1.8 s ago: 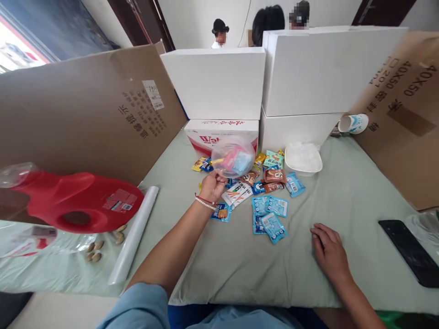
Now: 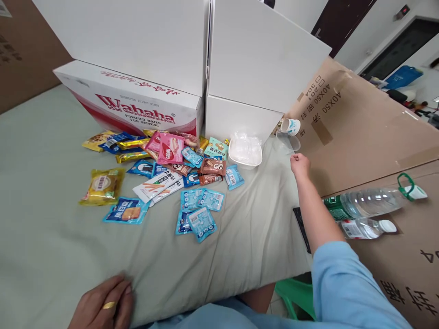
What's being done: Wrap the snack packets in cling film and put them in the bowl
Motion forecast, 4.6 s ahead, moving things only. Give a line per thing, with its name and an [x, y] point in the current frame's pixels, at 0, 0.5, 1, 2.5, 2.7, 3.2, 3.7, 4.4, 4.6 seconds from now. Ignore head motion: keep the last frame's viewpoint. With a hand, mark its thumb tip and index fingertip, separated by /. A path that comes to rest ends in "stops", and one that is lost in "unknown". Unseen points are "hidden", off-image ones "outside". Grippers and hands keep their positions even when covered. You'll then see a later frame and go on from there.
clear plastic bowl: [289, 143] [281, 149] [282, 165] stops
sheet of cling film: hidden hidden [251, 152] [149, 263] [167, 252] [172, 268] [148, 268] [141, 269] [146, 264]
right hand: [292, 159]/[291, 157] [289, 155]/[287, 153] [256, 152]/[258, 151] [150, 285]/[164, 273] [170, 266]/[182, 266] [176, 259]/[191, 262] [169, 266]/[183, 263] [145, 288]/[147, 270] [151, 278]/[160, 267]

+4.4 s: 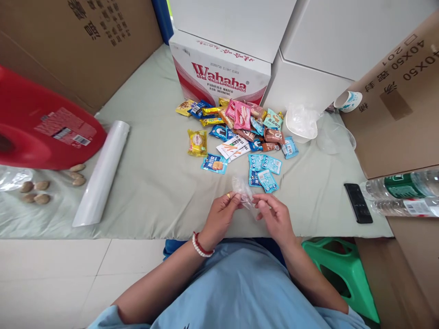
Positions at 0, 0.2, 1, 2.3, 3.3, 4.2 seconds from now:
sheet of cling film: [245, 195] [250, 192] [244, 201] [236, 210] [242, 203] [238, 205]
left hand: [246, 194]/[248, 201] [249, 199]/[254, 204] [213, 183]/[212, 190] [202, 218]/[209, 199] [219, 211]/[222, 194] [220, 206]/[227, 191]
right hand: [251, 205]/[247, 197] [252, 201]/[252, 198] [280, 192]/[281, 193] [226, 163]/[224, 166] [262, 164]/[266, 157] [271, 173]/[272, 157]

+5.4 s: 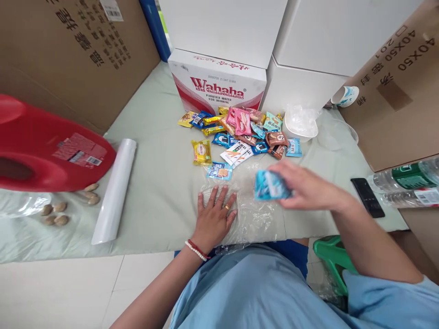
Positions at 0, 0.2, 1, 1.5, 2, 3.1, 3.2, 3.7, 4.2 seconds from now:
stack of light blue snack packets: [271, 186] [234, 209] [230, 202] [225, 205] stops
blue snack packet: [265, 183] [265, 183] [265, 183] [265, 183] [266, 185] [229, 205] [230, 203] [235, 194] [233, 204]
left hand: [232, 210]/[235, 194] [223, 211]/[227, 190] [210, 217]/[218, 199] [199, 218]/[207, 203] [193, 221]/[197, 204] [188, 220]/[191, 211] [188, 220]/[190, 212] [188, 220]/[191, 211] [186, 218]/[195, 209]
right hand: [279, 197]/[265, 172] [243, 221]/[231, 197] [236, 214]/[229, 190] [230, 219]/[221, 191] [269, 189]/[267, 179] [240, 215]/[226, 195] [241, 214]/[229, 195] [244, 205]/[238, 185] [244, 213]/[234, 195]

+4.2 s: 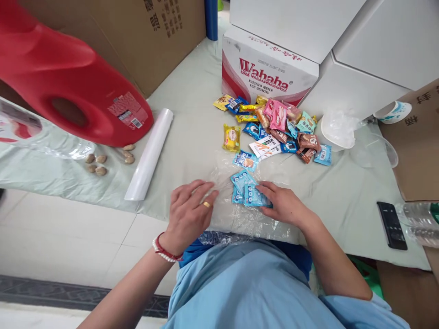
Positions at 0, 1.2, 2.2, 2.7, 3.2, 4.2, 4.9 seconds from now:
sheet of cling film: [244, 203] [241, 203] [254, 191] [253, 189] [253, 196] [268, 201] [265, 202]
stack of light blue snack packets: [241, 186] [249, 197] [260, 195] [261, 195] [255, 197] [269, 200] [266, 203]
blue snack packet: [255, 196] [256, 197] [264, 195] [265, 196] hidden hidden hidden
left hand: [212, 198]/[222, 192] [222, 239]/[229, 225] [224, 189]/[233, 180] [253, 198]/[259, 194] [227, 186]/[232, 189] [255, 196]/[266, 195] [264, 200]/[266, 193]
right hand: [263, 208]/[255, 187] [256, 215]/[252, 192] [275, 170]/[272, 162] [266, 171]/[263, 171] [260, 211]/[252, 214] [284, 190]/[278, 186] [276, 211]/[276, 204]

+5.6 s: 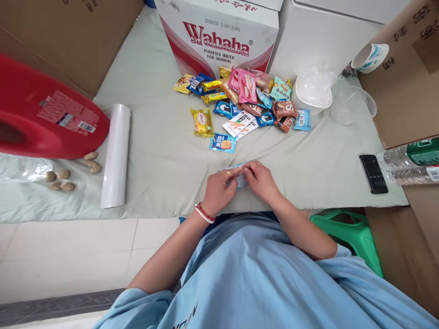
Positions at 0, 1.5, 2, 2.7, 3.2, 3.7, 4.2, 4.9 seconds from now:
sheet of cling film: [241, 176] [365, 97] [341, 112] [342, 118] stops
stack of light blue snack packets: [241, 176] [365, 97] [341, 112] [342, 118] stops
sheet of cling film: hidden hidden hidden [313, 82] [308, 89] [247, 171] [251, 175] [252, 181]
right hand: [244, 170]/[242, 172] [369, 84]/[373, 83] [348, 107]/[343, 116] [321, 68]/[315, 71] [303, 75]/[301, 76] [259, 173]/[253, 172] [273, 171]/[271, 170] [271, 178]/[266, 177]

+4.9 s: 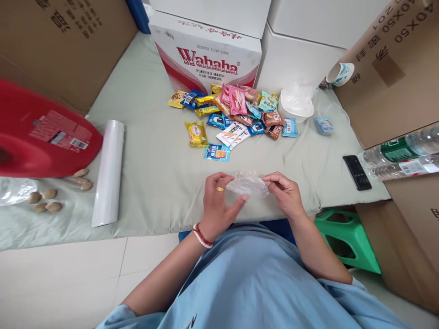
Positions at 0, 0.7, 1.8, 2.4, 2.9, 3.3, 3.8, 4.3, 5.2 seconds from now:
sheet of cling film: [248, 186] [235, 200] [231, 188] [246, 184] [261, 182] [258, 181] [259, 186] [257, 179] [259, 194]
left hand: [246, 194]/[237, 180] [221, 211]/[224, 212] [216, 200]/[220, 199] [208, 208]/[214, 205] [235, 215]/[244, 206] [233, 184]/[240, 186] [231, 195]/[231, 191] [253, 186]/[256, 185] [231, 191]/[231, 173]
right hand: [265, 182]/[261, 182] [260, 187]/[260, 188] [243, 202]/[250, 208] [285, 182]/[286, 188] [242, 189]/[236, 193] [264, 191]/[254, 194] [300, 183]/[293, 186] [259, 175]/[254, 175] [287, 130]/[282, 131]

